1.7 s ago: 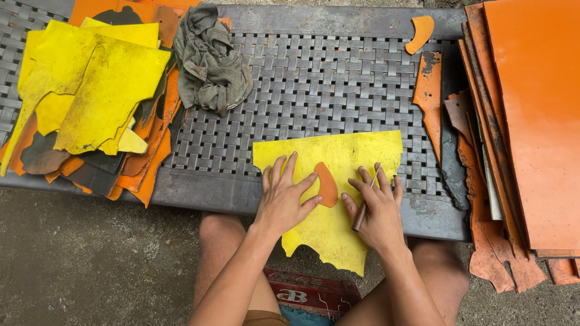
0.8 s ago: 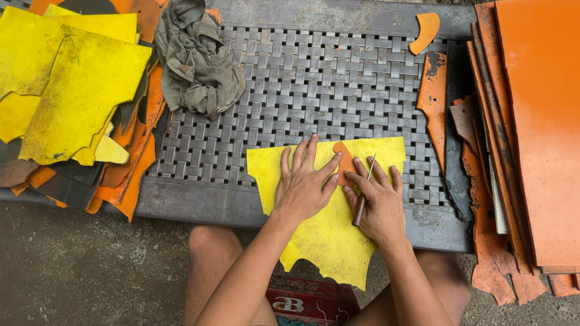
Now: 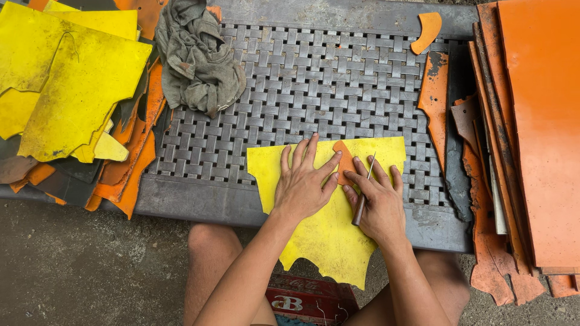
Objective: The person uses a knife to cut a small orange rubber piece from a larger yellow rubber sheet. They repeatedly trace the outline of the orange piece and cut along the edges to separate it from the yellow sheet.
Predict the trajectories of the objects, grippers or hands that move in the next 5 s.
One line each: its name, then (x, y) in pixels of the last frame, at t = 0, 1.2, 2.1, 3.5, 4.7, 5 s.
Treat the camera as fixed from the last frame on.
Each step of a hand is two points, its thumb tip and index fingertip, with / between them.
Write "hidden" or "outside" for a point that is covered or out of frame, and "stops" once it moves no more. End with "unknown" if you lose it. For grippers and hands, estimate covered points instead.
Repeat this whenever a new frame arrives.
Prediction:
pointed knife tool with brown handle: (362, 198) (362, 197) (362, 196) (386, 157) (370, 219) (406, 212)
left hand: (336, 176)/(339, 155) (322, 172)/(338, 154) (322, 172)/(338, 154) (333, 179)/(332, 175) (346, 170)/(345, 171) (350, 173)/(350, 173)
right hand: (344, 189)/(346, 173) (343, 189)/(345, 173) (343, 188)/(345, 173) (366, 143)/(358, 151) (349, 195)/(347, 207) (391, 187)/(387, 199)

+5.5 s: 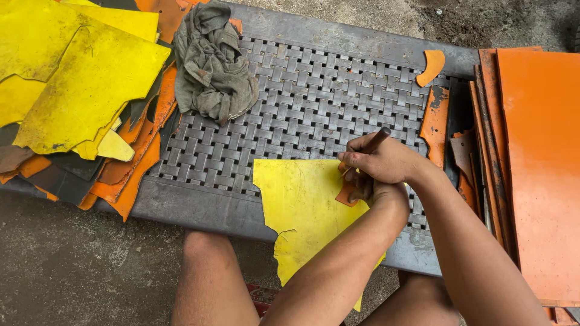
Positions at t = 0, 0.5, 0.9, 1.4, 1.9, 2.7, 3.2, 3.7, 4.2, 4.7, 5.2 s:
small curved orange rubber template: (348, 187) (347, 188) (349, 189) (352, 184) (350, 185) (298, 225) (314, 226) (308, 221) (352, 193) (359, 184) (358, 182)
pointed knife tool with brown handle: (370, 148) (345, 156) (335, 156) (354, 132) (362, 120) (349, 249) (376, 264) (379, 271) (380, 224) (377, 217) (376, 217)
left hand: (359, 195)/(358, 192) (357, 192)/(355, 187) (357, 191)/(356, 184) (359, 188)/(353, 190) (359, 190)/(353, 183) (306, 252)/(293, 225) (291, 227)/(299, 219) (307, 241)/(288, 216) (343, 209)/(337, 180) (347, 202)/(352, 178) (347, 200)/(352, 177)
right hand: (341, 155)/(354, 168) (327, 171)/(344, 179) (330, 165)/(336, 162) (334, 139)/(341, 150) (346, 132)/(350, 141) (346, 238)/(352, 228) (364, 248)/(366, 240) (371, 250)/(366, 240) (353, 221)/(366, 196) (354, 212)/(365, 190) (351, 210)/(362, 191)

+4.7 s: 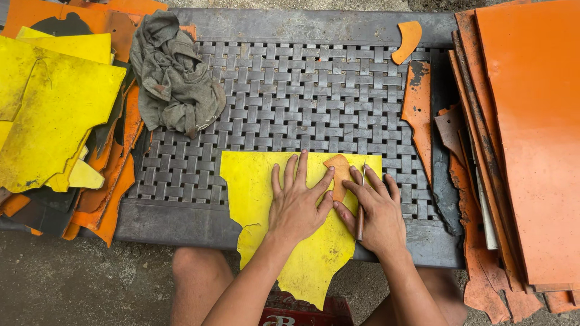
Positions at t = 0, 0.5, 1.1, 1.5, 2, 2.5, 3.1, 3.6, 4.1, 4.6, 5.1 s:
pointed knife tool with brown handle: (362, 208) (361, 208) (363, 209) (363, 209) (362, 210) (362, 211) (365, 211) (363, 211) (361, 210) (388, 129) (384, 140)
right hand: (336, 205)/(346, 181) (334, 204)/(344, 182) (338, 204)/(345, 183) (334, 206)/(343, 185) (334, 206)/(343, 185) (334, 206)/(344, 185) (338, 207)/(347, 186) (340, 206)/(347, 186) (339, 205)/(346, 186) (364, 119)/(355, 142) (358, 131)/(353, 148)

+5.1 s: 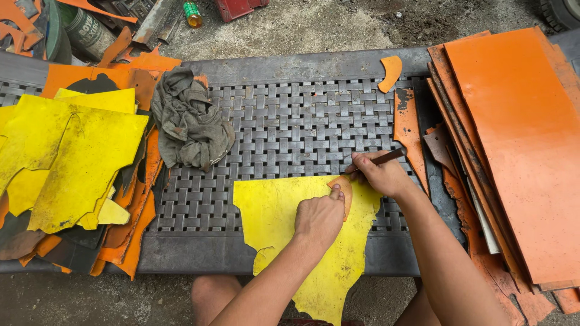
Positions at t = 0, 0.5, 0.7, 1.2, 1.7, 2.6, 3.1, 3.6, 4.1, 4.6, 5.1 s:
small curved orange rubber template: (345, 193) (346, 190) (343, 184) (336, 183) (330, 182) (344, 203) (346, 198) (347, 197) (315, 234) (289, 238) (314, 230)
pointed knife tool with brown handle: (379, 160) (373, 239) (388, 259) (346, 259) (440, 245) (334, 173) (330, 155) (359, 137) (443, 243) (420, 243) (423, 248)
left hand: (331, 206)/(338, 186) (334, 206)/(337, 191) (338, 199)/(336, 199) (352, 192)/(353, 193) (350, 200)/(353, 193) (366, 210)/(360, 204) (366, 206)/(357, 201) (362, 205)/(353, 198) (317, 262)/(310, 245) (285, 260)/(270, 247) (303, 236)/(297, 215)
right hand: (355, 154)/(352, 170) (358, 213)/(355, 221) (367, 232)/(355, 232) (334, 240)/(339, 230) (417, 209)/(402, 205) (319, 186)/(334, 193) (314, 166)/(328, 170) (341, 146)/(349, 156) (424, 219)/(424, 216) (408, 225)/(412, 227) (411, 224)/(412, 222)

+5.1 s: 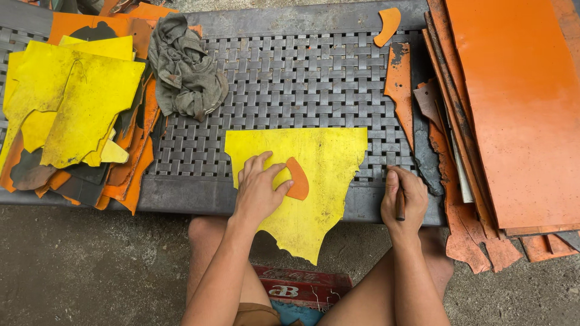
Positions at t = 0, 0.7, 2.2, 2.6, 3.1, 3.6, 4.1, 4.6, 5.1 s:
small curved orange rubber template: (298, 179) (348, 151) stops
pointed knife tool with brown handle: (400, 196) (362, 180) (372, 177) stops
left hand: (288, 184)/(283, 165) (344, 160)/(348, 148) (328, 156)/(345, 146) (327, 157)/(346, 148) (327, 157)/(346, 149) (328, 156)/(346, 150) (329, 156)/(346, 150) (329, 157)/(347, 150) (333, 160)/(348, 151)
right hand: (389, 173)/(391, 171) (343, 173)/(352, 158) (351, 171)/(362, 156) (347, 175)/(357, 157) stops

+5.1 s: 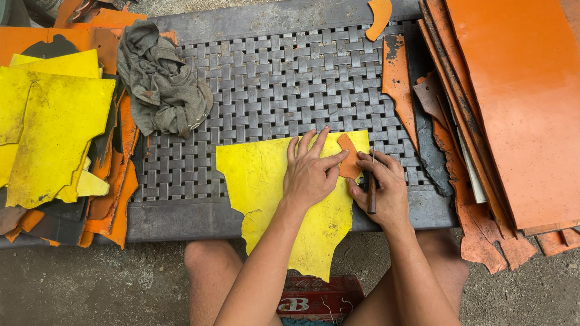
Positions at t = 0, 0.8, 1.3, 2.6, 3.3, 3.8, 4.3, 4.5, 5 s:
pointed knife tool with brown handle: (372, 184) (371, 185) (401, 138) (390, 192) (405, 187) (408, 142) (400, 177) (397, 175) (411, 158)
left hand: (333, 166)/(347, 156) (345, 170)/(346, 155) (351, 175)/(346, 163) stops
right hand: (349, 184)/(359, 164) (349, 184)/(358, 164) (385, 120)/(370, 128) (378, 173)/(370, 175) (386, 169)/(374, 178) (386, 127)/(381, 146) (380, 161)/(373, 176) (378, 159)/(372, 175) (389, 141)/(383, 159)

